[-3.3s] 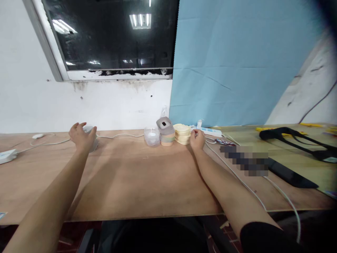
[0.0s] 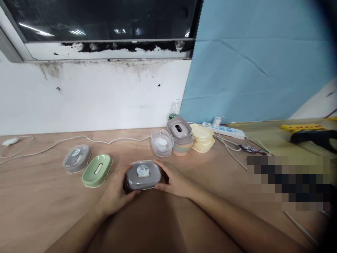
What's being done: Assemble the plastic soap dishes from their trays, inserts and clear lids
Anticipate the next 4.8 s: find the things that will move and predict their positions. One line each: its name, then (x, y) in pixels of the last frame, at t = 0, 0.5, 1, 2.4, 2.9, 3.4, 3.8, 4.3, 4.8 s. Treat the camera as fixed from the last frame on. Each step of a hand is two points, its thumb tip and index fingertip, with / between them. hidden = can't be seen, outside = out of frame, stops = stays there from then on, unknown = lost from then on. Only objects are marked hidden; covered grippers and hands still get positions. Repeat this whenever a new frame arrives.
grey soap dish insert: (143, 178) (152, 186) (172, 199) (177, 209) (177, 209) (166, 183) (162, 180) (145, 170) (159, 182)
clear lid with sticker: (143, 172) (152, 176) (137, 180) stops
clear plastic lid: hidden hidden (173, 170) hidden (160, 139) stops
cream soap dish tray: hidden hidden hidden hidden hidden hidden (167, 186) (175, 167) (206, 127)
left hand: (136, 191)/(132, 165) (147, 197)/(136, 169) (166, 209)/(154, 173) (168, 225)/(163, 183) (168, 228)/(167, 190) (158, 194)/(153, 184) (154, 190)/(148, 192) (138, 178)/(142, 176) (147, 191)/(148, 189)
right hand: (157, 189)/(154, 160) (168, 187)/(164, 163) (193, 179)/(181, 163) unknown

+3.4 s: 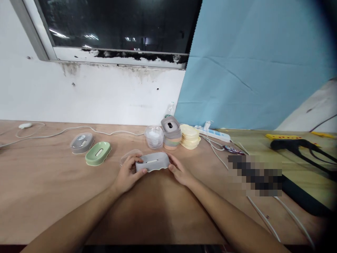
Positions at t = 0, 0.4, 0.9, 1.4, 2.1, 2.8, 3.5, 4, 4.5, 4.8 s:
grey soap dish insert: (153, 162) (150, 160) (138, 151) (148, 158) (150, 161) (158, 133) (167, 123) stops
clear lid with sticker: (131, 157) (131, 157) (131, 157) (131, 157) (131, 157) (131, 157) (133, 159) (134, 159) (137, 153) (144, 132)
cream soap dish tray: hidden (153, 164) (162, 151) (193, 125) (187, 131) stops
left hand: (146, 169)/(143, 163) (143, 165)/(139, 169) (131, 155)/(135, 157) (137, 163)/(139, 166) (137, 164)/(136, 170) (126, 152)/(132, 156) (139, 163)/(138, 158) (137, 168)/(133, 153) (128, 157)/(139, 151) (131, 157)/(131, 148)
right hand: (169, 165)/(163, 153) (166, 161)/(167, 157) (178, 157)/(181, 159) (201, 133)/(211, 128) (192, 132)/(194, 130) (169, 150)/(163, 150) (170, 130)/(168, 125) (156, 164)/(151, 162) (140, 177)/(134, 171) (149, 144)/(143, 142)

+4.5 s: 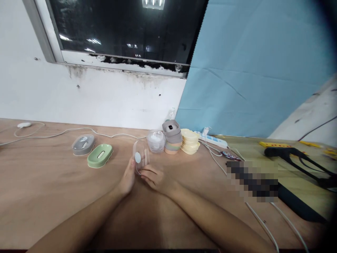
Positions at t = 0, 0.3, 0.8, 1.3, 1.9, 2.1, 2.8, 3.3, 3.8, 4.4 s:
clear lid with sticker: (140, 157) (147, 135) (155, 137) stops
green soap dish insert: (100, 155) (100, 155) (100, 155) (108, 151) (143, 162) (139, 160) (137, 158) (138, 161) (139, 162) (147, 176)
cream soap dish tray: hidden hidden hidden hidden (149, 158) (143, 159) (201, 113) (189, 133) stops
left hand: (132, 160)/(142, 154) (135, 160)/(134, 151) (128, 155)/(125, 149) (115, 154)/(107, 146) (142, 164)/(139, 150) (139, 161)/(137, 148) (137, 159)/(132, 147) (140, 165)/(135, 150) (141, 168)/(137, 151) (145, 171)/(150, 169)
right hand: (144, 180)/(137, 174) (153, 148)/(147, 145) (156, 143)/(153, 139) (152, 166)/(147, 165) (137, 184)/(141, 178) (139, 177)/(142, 179) (199, 128)/(197, 129) (194, 136)/(195, 137) (189, 136)/(189, 136) (158, 174)/(157, 157)

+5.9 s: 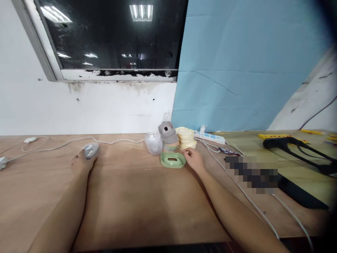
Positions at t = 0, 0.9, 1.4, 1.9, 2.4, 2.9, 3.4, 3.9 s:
grey soap dish insert: (91, 153) (151, 179) (152, 177) (150, 176) (150, 176) (150, 176) (150, 176) (149, 164)
clear lid with sticker: (90, 149) (152, 169) (153, 157) (146, 131) (152, 136) stops
left hand: (98, 155)/(83, 149) (142, 183)/(146, 164) (150, 171)/(150, 157) (143, 134)/(143, 135) (146, 136)/(146, 140) (146, 131)/(147, 139) (148, 176)/(147, 162) (147, 171)/(144, 160)
right hand: (184, 151)/(184, 153) (160, 176)/(159, 161) (161, 175)/(165, 152) (162, 169)/(157, 162) (162, 169)/(158, 164) (163, 168)/(158, 164) (156, 192)/(150, 173) (160, 170)/(160, 156)

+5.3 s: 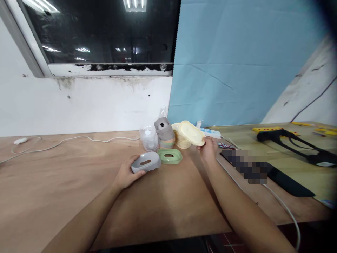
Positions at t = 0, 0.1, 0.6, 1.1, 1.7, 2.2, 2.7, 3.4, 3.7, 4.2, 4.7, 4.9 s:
grey soap dish insert: (146, 163) (146, 163) (147, 167) (148, 168) (150, 164) (171, 153) (171, 153) (173, 155) stops
cream soap dish tray: (192, 133) (193, 132) (183, 126) stops
left hand: (144, 171)/(141, 156) (144, 172)/(141, 157) (145, 177)/(144, 160) (146, 177)/(145, 161) (137, 159)/(146, 161) (145, 170)/(144, 165) stops
right hand: (203, 138)/(205, 141) (204, 136)/(207, 139) (193, 121)/(199, 121) (192, 125)/(195, 125) (164, 161)/(162, 155) (179, 148)/(178, 148) (178, 147)/(180, 154) stops

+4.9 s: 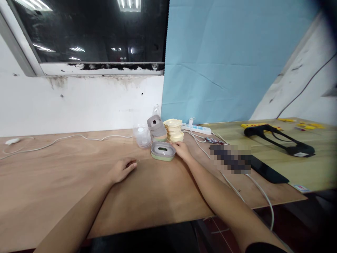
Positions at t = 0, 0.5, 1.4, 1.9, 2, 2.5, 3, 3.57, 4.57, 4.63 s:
grey soap dish insert: (163, 150) (163, 150) (163, 150) (163, 150) (163, 150) (163, 150) (163, 150) (163, 148) (139, 151) (140, 154)
cream soap dish tray: (173, 123) (173, 123) (173, 123) (172, 121) (173, 119) (138, 155) (141, 169) stops
left hand: (136, 164)/(138, 161) (136, 164)/(138, 161) (136, 166)/(137, 161) (136, 166)/(136, 162) (136, 167)/(136, 162) (128, 157)/(129, 149) (131, 162)/(133, 163) (132, 165)/(134, 162) unknown
right hand: (171, 143)/(174, 149) (170, 144)/(173, 149) (175, 137)/(176, 136) (178, 128)/(177, 126) (177, 127)/(178, 125) (150, 152)/(153, 154) (149, 155)/(154, 158) (170, 145)/(173, 146) (148, 158)/(149, 149) (146, 161)/(147, 151)

